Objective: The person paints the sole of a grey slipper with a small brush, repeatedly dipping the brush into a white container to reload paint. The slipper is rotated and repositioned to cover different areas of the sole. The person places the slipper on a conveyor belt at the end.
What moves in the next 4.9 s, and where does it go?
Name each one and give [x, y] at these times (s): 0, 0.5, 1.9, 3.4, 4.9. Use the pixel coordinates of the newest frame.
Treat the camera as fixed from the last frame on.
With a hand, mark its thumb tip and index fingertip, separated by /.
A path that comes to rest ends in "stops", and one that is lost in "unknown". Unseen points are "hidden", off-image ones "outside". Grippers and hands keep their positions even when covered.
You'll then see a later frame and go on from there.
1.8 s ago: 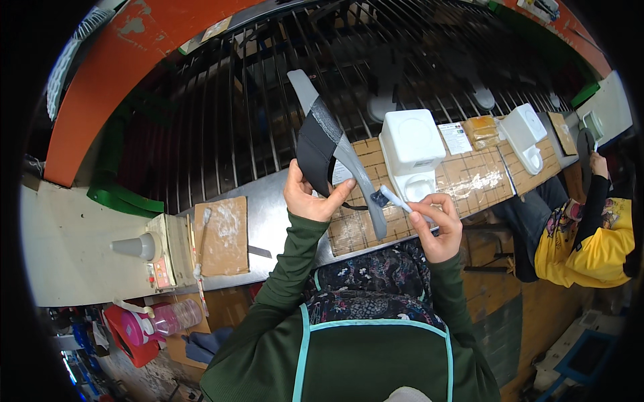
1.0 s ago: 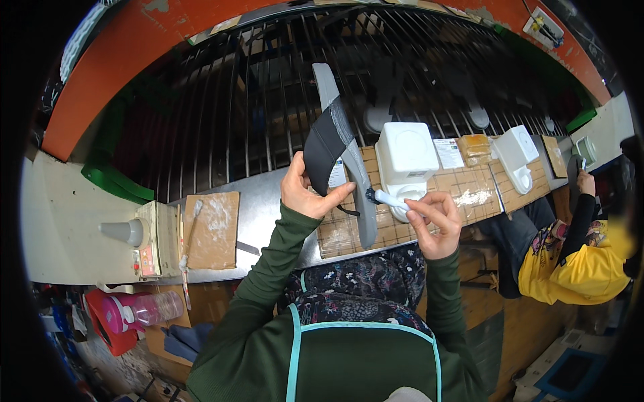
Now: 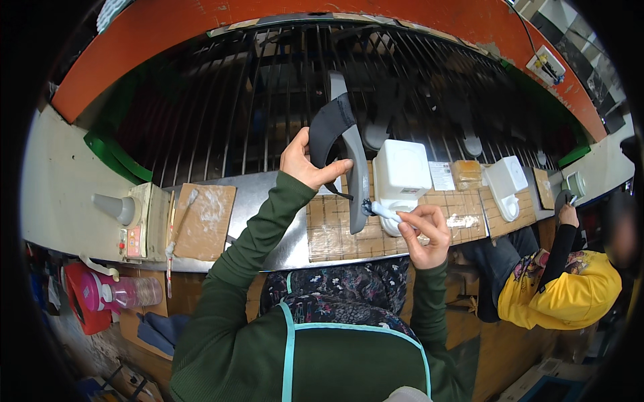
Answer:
grey slipper with black strap: [342, 146] [332, 150] [320, 166] [342, 167] [313, 163]
small white brush: [390, 215] [392, 202] [386, 163] [356, 182] [344, 202]
left hand: [348, 164]/[329, 139] [347, 145]/[331, 130] [355, 135]/[356, 143] [301, 180]/[317, 155] [279, 192]/[294, 176]
right hand: [399, 223]/[401, 212] [402, 212]/[404, 199] [408, 174]/[406, 158] [365, 205]/[370, 189] [362, 212]/[358, 202]

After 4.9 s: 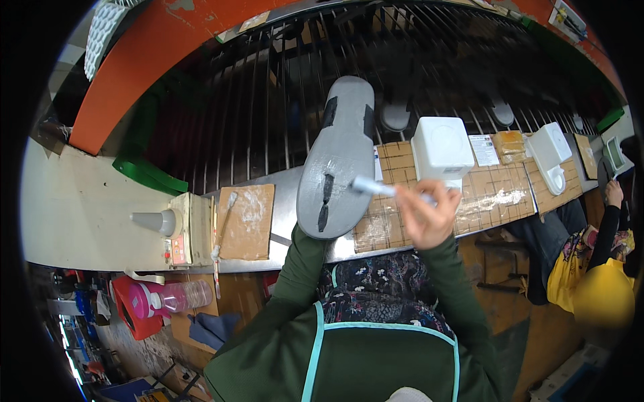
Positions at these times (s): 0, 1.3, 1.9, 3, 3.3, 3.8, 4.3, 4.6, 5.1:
grey slipper with black strap: [340, 156] [241, 109] [232, 124] [223, 135] stops
grey slipper with black strap: [395, 98] [395, 98] [395, 98] [394, 104] [392, 106] [379, 194] [384, 184] [347, 185] [360, 191]
small white brush: [382, 190] [418, 205] [413, 208] [398, 205] [408, 209] [483, 227] [460, 205] stops
left hand: [317, 184]/[331, 166] [240, 120]/[251, 115] [237, 113]/[244, 121] [386, 100]/[367, 97] [346, 128]/[322, 110] [349, 241]/[335, 210] [366, 223]/[363, 195] [281, 199]/[321, 174] [306, 198]/[347, 180]
right hand: [402, 199]/[396, 189] [420, 213]/[411, 207] [415, 214]/[403, 212] [402, 211]/[391, 205] [411, 215]/[399, 208] [480, 237]/[478, 228] [469, 214]/[470, 210] stops

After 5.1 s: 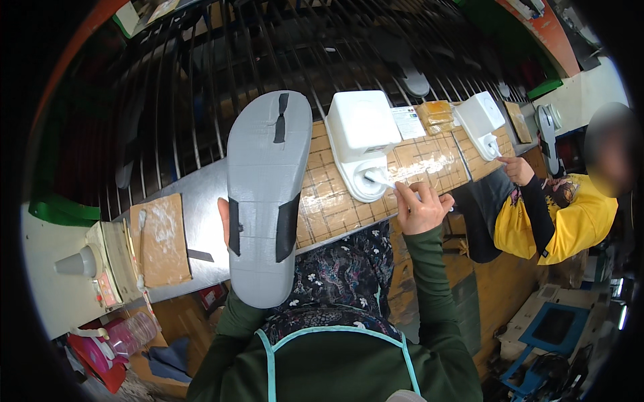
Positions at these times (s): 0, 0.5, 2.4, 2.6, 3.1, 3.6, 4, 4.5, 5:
grey slipper with black strap: [266, 199] [283, 196] [316, 214] [313, 209] [305, 217] [297, 218] [297, 218] [296, 222] [292, 222]
small white brush: [386, 183] [395, 193] [389, 138] [389, 139] [386, 146] [378, 154] [387, 126] [387, 141] [376, 153]
left hand: [213, 205]/[255, 177] [226, 208]/[269, 179] [300, 249]/[322, 215] [304, 247]/[325, 212] [299, 233]/[324, 201] [296, 225]/[319, 199] [290, 226]/[318, 198] [297, 223]/[317, 199] [293, 213]/[316, 195]
right hand: [399, 189]/[400, 183] [405, 197]/[398, 205] [398, 152]/[401, 137] [398, 155]/[402, 141] [394, 155]/[398, 142] [389, 159]/[392, 144] [399, 139]/[403, 125] [402, 149]/[401, 137] [389, 161]/[392, 146]

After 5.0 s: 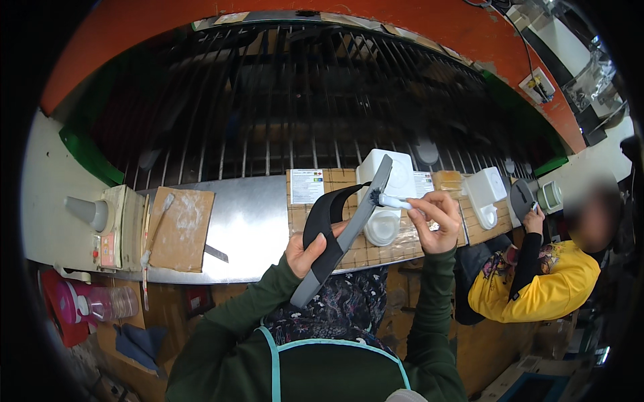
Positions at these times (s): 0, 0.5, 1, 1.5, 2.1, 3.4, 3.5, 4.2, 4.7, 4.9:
grey slipper with black strap: [339, 233] [335, 232] [334, 229] [334, 229] [332, 228] [326, 220] [327, 220] [318, 212] [320, 206] [317, 207]
small white brush: [397, 203] [389, 205] [387, 197] [391, 191] [381, 200] [357, 223] [367, 217] [353, 236] stops
left hand: [322, 235]/[342, 227] [317, 225]/[336, 217] [314, 222]/[336, 216] [315, 223]/[335, 217] [315, 216]/[334, 210] [296, 200]/[330, 198] [293, 199]/[333, 197] [274, 188]/[320, 186] [280, 189]/[318, 180] [288, 192]/[311, 181]
right hand: [406, 212]/[411, 200] [400, 212]/[405, 200] [398, 207]/[402, 195] [403, 203]/[408, 190] [395, 211]/[398, 198] [376, 228]/[377, 215] [378, 223]/[381, 209] [369, 243]/[371, 231] [358, 251]/[358, 241] [356, 247]/[357, 238]

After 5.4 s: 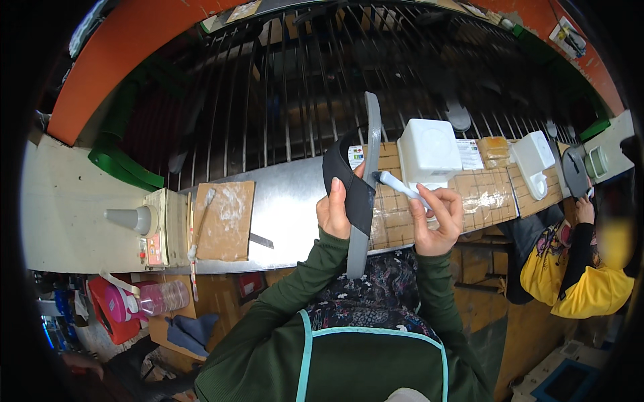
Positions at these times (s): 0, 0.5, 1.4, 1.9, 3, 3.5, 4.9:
grey slipper with black strap: [360, 186] [361, 184] [364, 179] [363, 177] [374, 181] [372, 181] [378, 185]
small white brush: [401, 187] [397, 195] [397, 207] [395, 211] [410, 198] [404, 213] [393, 191]
left hand: [334, 177]/[357, 168] [334, 171]/[361, 161] [333, 162]/[363, 154] [334, 160]/[364, 149] [343, 167]/[374, 157] [343, 162]/[375, 154] [332, 160]/[380, 161]
right hand: [409, 202]/[417, 189] [408, 209]/[414, 194] [407, 219]/[413, 204] [406, 222]/[411, 209] [421, 211]/[428, 197] [415, 224]/[420, 210] [411, 209]/[418, 196]

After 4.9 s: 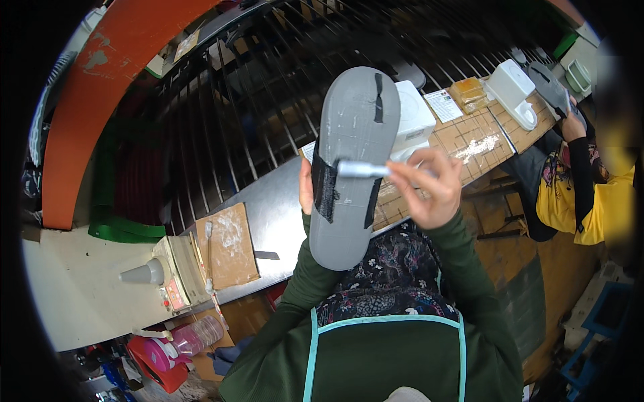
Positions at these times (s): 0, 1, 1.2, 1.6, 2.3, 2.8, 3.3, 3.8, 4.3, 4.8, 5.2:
grey slipper with black strap: [352, 169] [352, 168] [343, 166] [314, 191] [332, 176] [335, 165] [333, 166] [330, 164] [334, 165] [332, 159] [331, 154]
small white brush: [367, 170] [399, 127] [376, 175] [440, 170] [423, 189] [410, 208] [397, 197] [391, 189] [394, 187] [393, 192] [394, 193]
left hand: [299, 159]/[346, 144] [304, 161]/[338, 144] [294, 159]/[332, 141] [284, 224]/[295, 163] [361, 209]/[317, 149] [374, 226]/[321, 142] [375, 229]/[334, 150] stops
right hand: [392, 182]/[394, 167] [419, 146]/[421, 134] [404, 182]/[403, 170] [450, 176]/[450, 173] [436, 189]/[433, 189] [421, 214]/[419, 203] [415, 203]/[412, 193] [409, 197]/[407, 183] stops

